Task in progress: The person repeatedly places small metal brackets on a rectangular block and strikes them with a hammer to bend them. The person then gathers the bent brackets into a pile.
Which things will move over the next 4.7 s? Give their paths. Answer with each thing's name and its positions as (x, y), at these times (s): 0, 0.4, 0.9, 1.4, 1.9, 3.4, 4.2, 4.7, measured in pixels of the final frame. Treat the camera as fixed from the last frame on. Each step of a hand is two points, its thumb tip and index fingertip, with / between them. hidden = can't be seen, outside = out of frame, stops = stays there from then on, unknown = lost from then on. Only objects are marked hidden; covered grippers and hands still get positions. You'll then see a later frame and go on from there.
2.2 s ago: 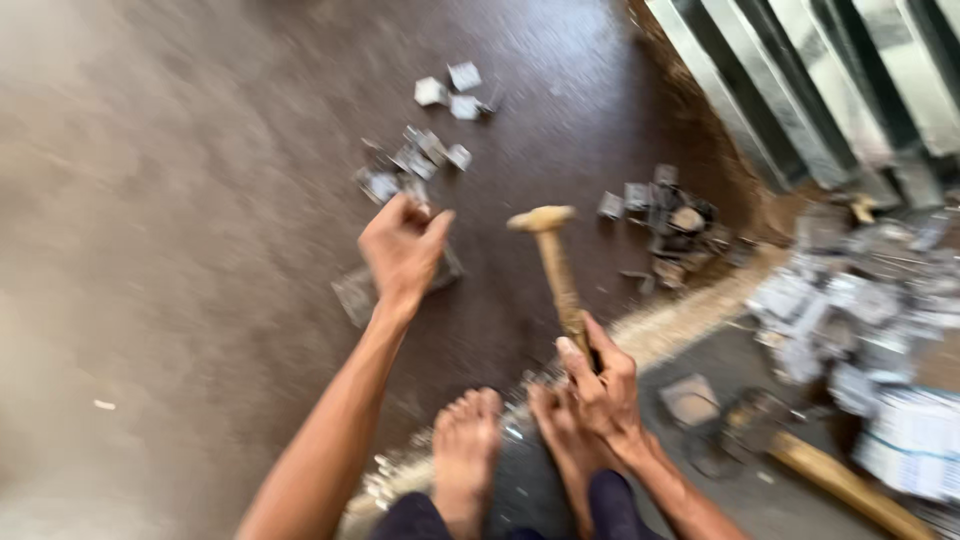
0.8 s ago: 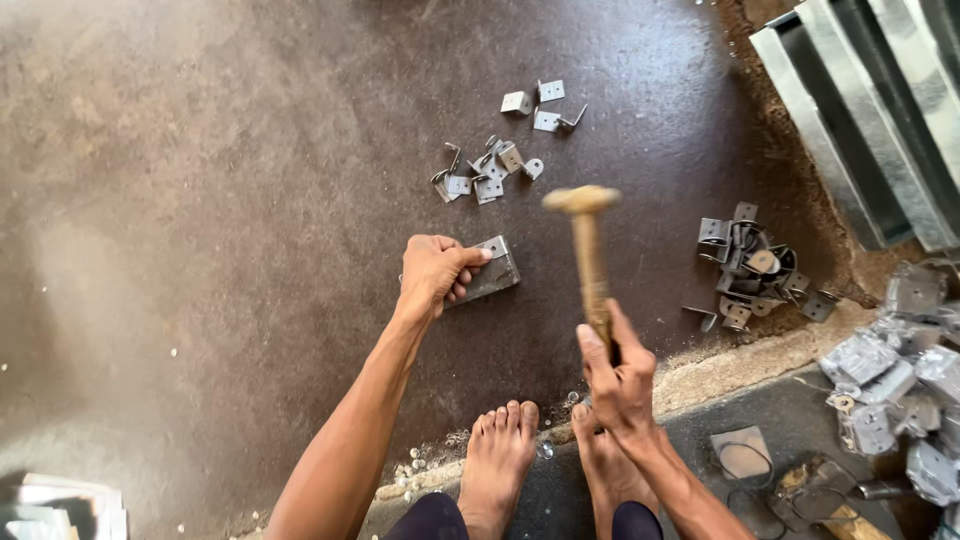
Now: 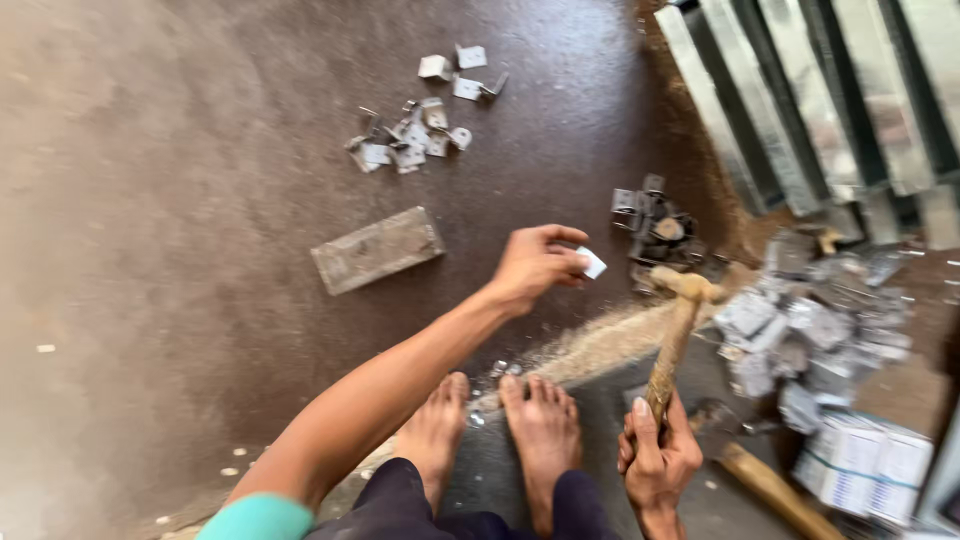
wooden-handled ball-peen hammer: (677, 339) (528, 269) (486, 278) (710, 368) (544, 279) (735, 362) (541, 294) (520, 275)
small metal bracket: (591, 262) (428, 240) (420, 247) hidden hidden hidden hidden hidden
small metal bracket: hidden hidden hidden hidden (426, 245) (497, 168) stops
left hand: (584, 256)/(584, 240) (409, 241)/(398, 250) (407, 252)/(398, 254) (632, 307)/(655, 289) (413, 240)/(406, 243) (616, 246)/(628, 238) (415, 244)/(403, 249) (412, 252)/(398, 256)
right hand: (640, 405)/(651, 376) (531, 341)/(525, 321) (496, 338)/(506, 301) (669, 432)/(686, 399) (551, 346)/(553, 316) (690, 419)/(693, 395) (545, 363)/(552, 329) (519, 335)/(528, 299)

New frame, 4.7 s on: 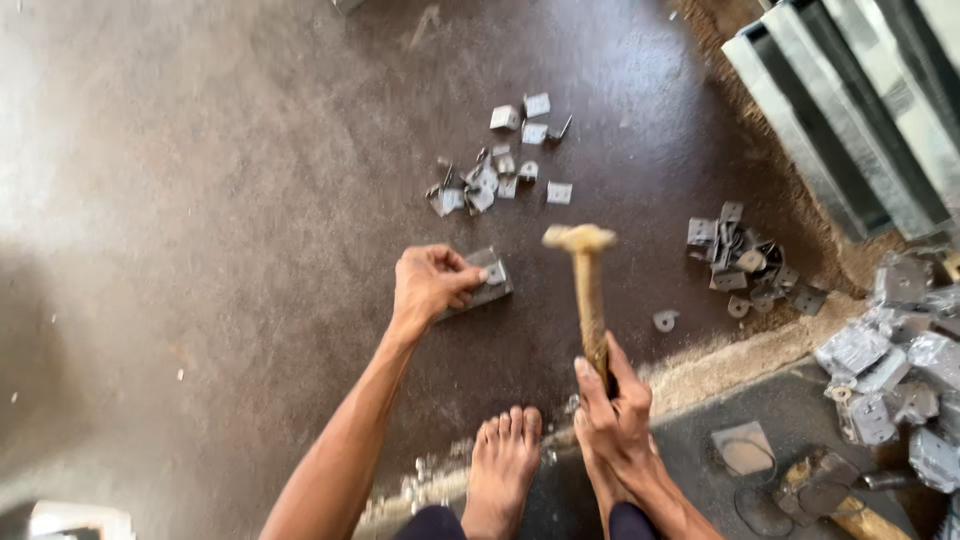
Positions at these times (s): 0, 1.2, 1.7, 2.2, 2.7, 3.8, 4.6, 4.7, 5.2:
wooden-handled ball-peen hammer: (588, 295) (614, 298) (588, 316) (779, 377) (620, 319) (777, 399) (559, 308) (582, 299) (784, 415)
small metal bracket: (494, 274) (550, 227) stops
small metal bracket: (665, 320) (499, 267) (498, 270) (579, 220) stops
small metal bracket: hidden hidden hidden (740, 225) (513, 277) (535, 238) stops
small metal bracket: hidden hidden hidden hidden hidden (660, 336) (501, 275) (500, 275) (517, 249)
left hand: (482, 267)/(468, 270) (491, 268)/(468, 271) (491, 263)/(471, 269) (723, 230)/(743, 198) (498, 272)/(490, 277) (639, 341)/(658, 328) (486, 305)/(493, 284) (486, 307)/(492, 287) (716, 290)/(729, 239)
right hand: (585, 356)/(595, 321) (605, 367)/(601, 352) (595, 379)/(602, 344) (737, 444)/(749, 413) (626, 389)/(625, 358) (736, 471)/(747, 439) (575, 370)/(579, 337) (587, 357)/(591, 325) (752, 483)/(761, 449)

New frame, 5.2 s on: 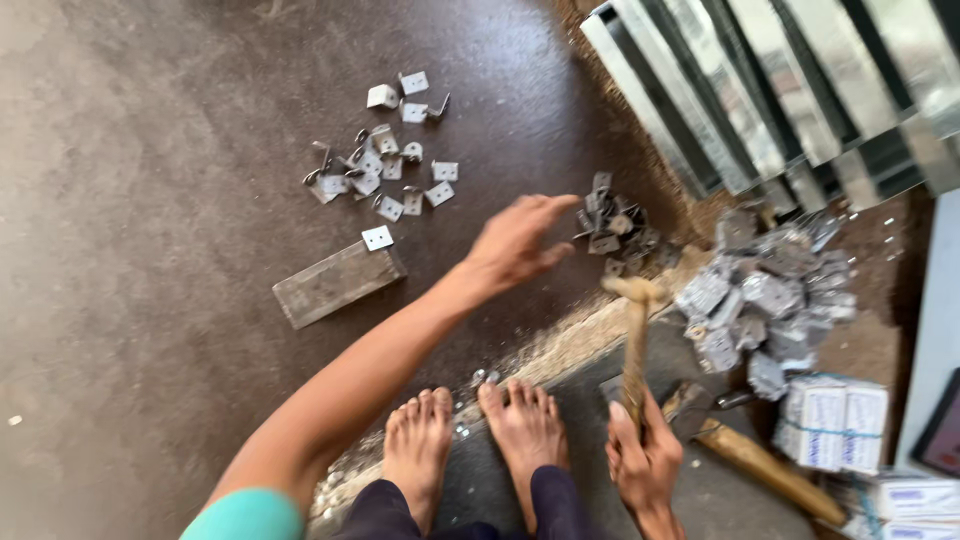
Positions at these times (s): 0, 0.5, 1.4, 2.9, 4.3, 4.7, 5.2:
wooden-handled ball-peen hammer: (634, 345) (537, 318) (457, 288) (495, 294) (454, 296) (637, 350) (619, 342)
small metal bracket: hidden (372, 273) (374, 277) (450, 250) hidden hidden hidden
small metal bracket: hidden hidden hidden (387, 281) (389, 272) (442, 239) (442, 239)
left hand: (564, 247)/(565, 199) (379, 264)/(377, 262) (361, 279)/(352, 281) (370, 284)/(358, 293) (370, 285)/(353, 296) (585, 259)/(594, 226) (534, 255)/(523, 232)
right hand: (616, 410)/(623, 379) (537, 384)/(538, 355) (464, 353)/(472, 318) (486, 363)/(488, 331) (465, 364)/(472, 329) (617, 417)/(620, 387) (598, 407)/(599, 388)

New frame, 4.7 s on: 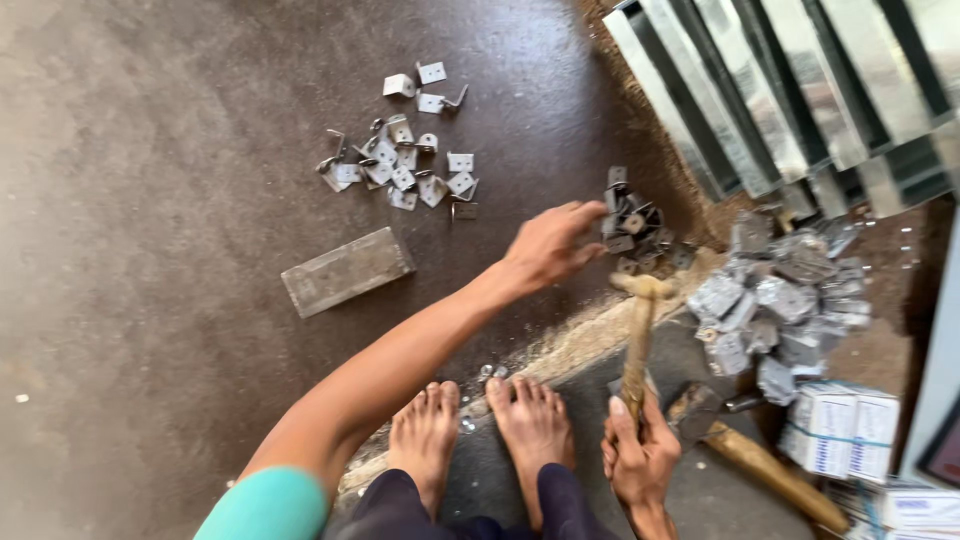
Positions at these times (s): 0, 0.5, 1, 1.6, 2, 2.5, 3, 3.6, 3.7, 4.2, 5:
wooden-handled ball-peen hammer: (639, 339) (621, 331) (460, 294) (432, 298) (425, 286) (566, 324) (475, 283) (579, 322) (620, 324) (603, 322) (485, 293)
small metal bracket: hidden (541, 223) (370, 250) (367, 262) (367, 260) hidden hidden hidden hidden hidden hidden
small metal bracket: hidden hidden (518, 216) (518, 216) (518, 216) (446, 242) (377, 268) hidden hidden hidden hidden
left hand: (589, 247)/(599, 213) (538, 242)/(528, 218) (350, 256)/(345, 255) (363, 263)/(354, 259) (355, 263)/(345, 263) (508, 236)/(506, 229) (365, 265)/(357, 272) (527, 255)/(519, 235) (570, 235)/(549, 231) (511, 226)/(501, 247) (361, 278)/(342, 281)
right hand: (617, 405)/(621, 377) (598, 395)/(600, 376) (465, 360)/(468, 330) (447, 361)/(450, 327) (444, 352)/(450, 318) (556, 390)/(553, 371) (469, 348)/(469, 323) (566, 390)/(575, 354) (594, 395)/(598, 369) (578, 383)/(581, 352) (479, 362)/(480, 333)

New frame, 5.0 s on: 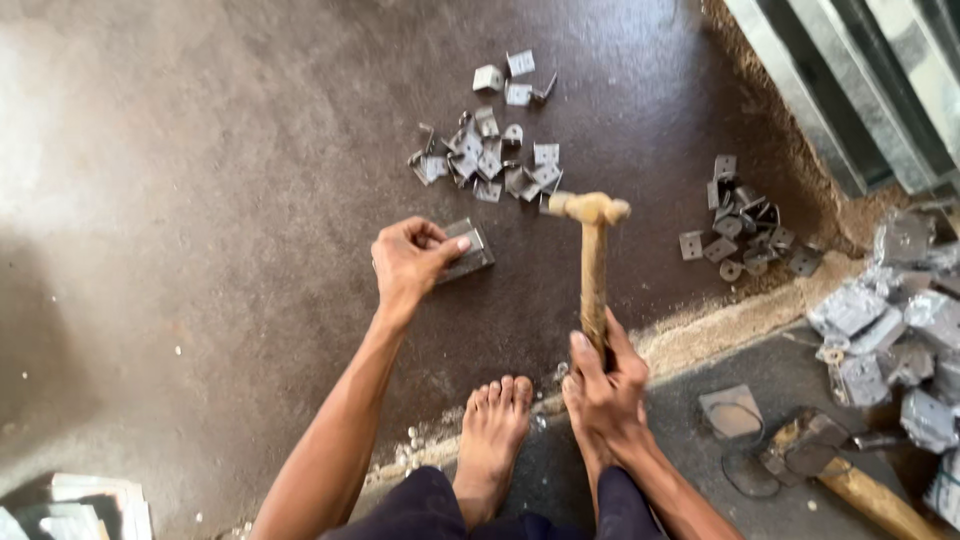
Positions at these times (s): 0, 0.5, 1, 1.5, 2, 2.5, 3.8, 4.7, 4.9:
wooden-handled ball-peen hammer: (593, 268) (579, 295) (739, 359) (538, 289) (538, 291) (539, 286) (540, 290) (802, 369) (758, 372)
small metal bracket: (470, 241) (492, 229) (554, 200) stops
small metal bracket: (691, 245) (691, 245) (677, 240) (458, 253) (456, 251) (485, 239) hidden hidden hidden
small metal bracket: hidden hidden hidden hidden hidden hidden (470, 263) (550, 240) (550, 240)
left hand: (468, 239)/(450, 241) (497, 229)/(479, 226) (662, 235)/(657, 223) (448, 248)/(452, 236) (464, 242)/(456, 241) (479, 224)/(470, 223) (452, 253)/(440, 258) (743, 258)/(716, 242) (651, 260)/(648, 248)
right hand: (578, 338)/(581, 309) (583, 360)/(593, 327) (699, 425)/(712, 396) (548, 354)/(558, 318) (543, 354)/(541, 342) (556, 350)/(572, 316) (547, 351)/(551, 329) (745, 435)/(753, 407) (712, 435)/(722, 404)

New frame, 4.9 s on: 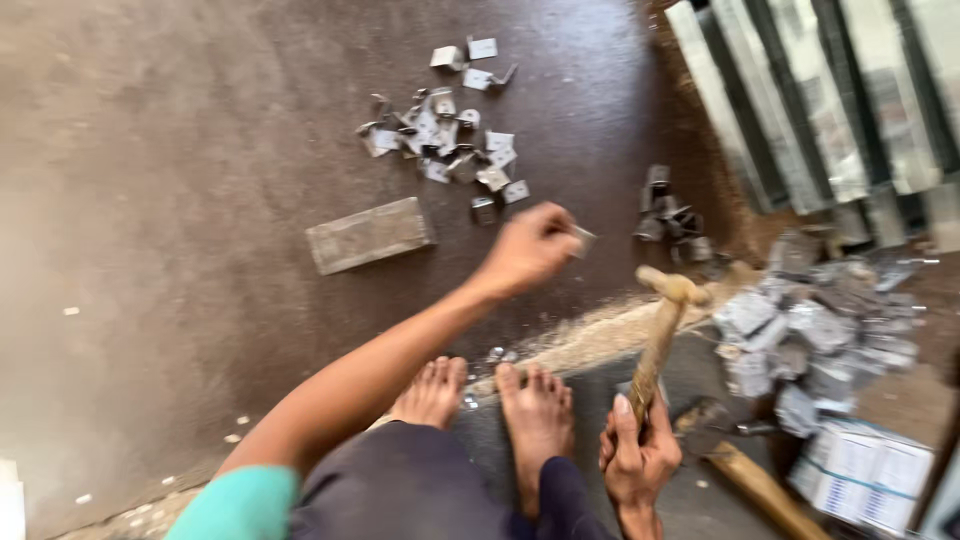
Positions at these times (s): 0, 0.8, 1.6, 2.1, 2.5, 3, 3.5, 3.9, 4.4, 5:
wooden-handled ball-peen hammer: (657, 343) (603, 337) (554, 294) (469, 286) (572, 286) (525, 268) (544, 286) (544, 300) (482, 272) (671, 364)
small metal bracket: hidden hidden (403, 222) (401, 251) hidden hidden hidden hidden hidden hidden
small metal bracket: hidden hidden (498, 276) (498, 276) (490, 275) (386, 245) (348, 195) stops
small metal bracket: hidden hidden (499, 284) (499, 284) (499, 284) (499, 284) (499, 284) (400, 247) (415, 241) hidden
left hand: (568, 242)/(566, 231) (590, 206)/(583, 182) (399, 248)/(409, 221) (402, 280)/(387, 236) (483, 272)/(507, 257) (403, 240)/(385, 250) (465, 254)/(466, 234) (411, 242)/(392, 243) (402, 242)/(382, 250) (647, 190)/(662, 182)
right hand: (617, 402)/(627, 375) (589, 401)/(601, 366) (549, 368)/(562, 331) (472, 340)/(476, 324) (550, 351)/(557, 325) (503, 344)/(506, 321) (533, 347)/(535, 336) (539, 367)/(546, 337) (484, 340)/(496, 308) (634, 430)/(638, 415)

